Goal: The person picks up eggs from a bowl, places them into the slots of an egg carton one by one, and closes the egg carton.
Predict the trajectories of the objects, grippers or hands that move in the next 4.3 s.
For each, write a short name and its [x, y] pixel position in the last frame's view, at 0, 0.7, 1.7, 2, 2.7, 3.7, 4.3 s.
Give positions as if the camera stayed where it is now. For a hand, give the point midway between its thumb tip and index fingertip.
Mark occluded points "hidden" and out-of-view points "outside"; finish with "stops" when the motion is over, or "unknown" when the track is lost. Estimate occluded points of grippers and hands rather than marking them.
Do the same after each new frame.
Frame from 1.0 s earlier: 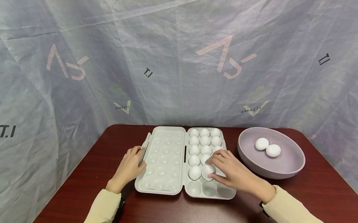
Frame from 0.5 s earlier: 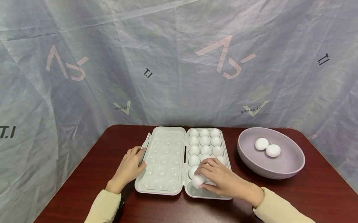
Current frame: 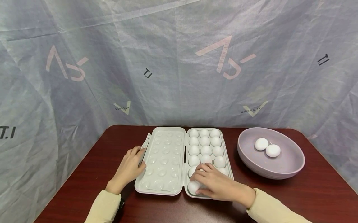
right hand: [194, 189] [194, 190] [206, 174] [221, 159] [253, 147] [262, 145] [261, 146]

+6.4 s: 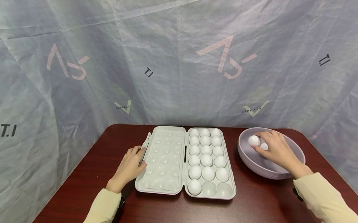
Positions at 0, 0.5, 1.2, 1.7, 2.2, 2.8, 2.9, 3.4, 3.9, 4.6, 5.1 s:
white egg: [255, 141] [241, 144] [219, 164] [212, 176] [210, 185] [209, 188] stops
right hand: [256, 142] [243, 145] [218, 164] [212, 178] [210, 186] [209, 188] [209, 188] [210, 188] [221, 169] [252, 150] [265, 147]

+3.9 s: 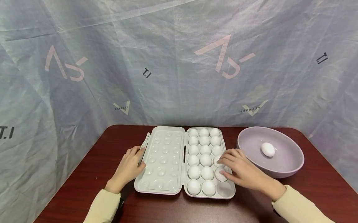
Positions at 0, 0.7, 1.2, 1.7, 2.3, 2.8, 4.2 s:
white egg: [268, 149] [268, 149] [268, 149] [267, 149] [266, 149] [265, 150] [254, 142]
right hand: [220, 169] [250, 149] [263, 146] [267, 146] [265, 149] [264, 149] [254, 144]

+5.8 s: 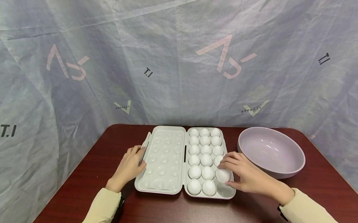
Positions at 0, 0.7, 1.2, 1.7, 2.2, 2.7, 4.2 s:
white egg: [223, 175] [224, 185] [223, 188] stops
right hand: [223, 177] [224, 188] [223, 189] [223, 188] [224, 190] [224, 190] [231, 167]

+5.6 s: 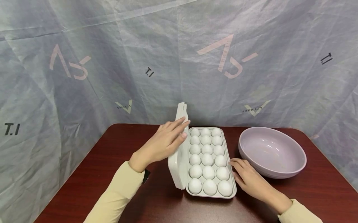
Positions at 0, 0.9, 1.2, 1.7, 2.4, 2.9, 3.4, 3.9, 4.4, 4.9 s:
white egg carton with hinged lid: [179, 147] [203, 150] [206, 152] [207, 155] [209, 159] stops
left hand: [188, 129] [209, 141] [211, 149] unknown
right hand: [232, 169] [235, 167] [238, 159] [233, 158] [229, 163] [228, 165] [229, 165] [227, 151] [227, 148] [225, 142]

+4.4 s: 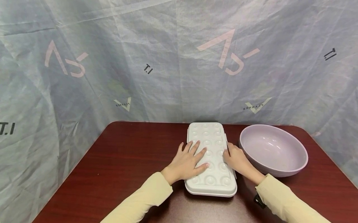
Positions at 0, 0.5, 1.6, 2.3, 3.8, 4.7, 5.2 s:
right hand: [227, 146] [226, 140] [222, 140] stops

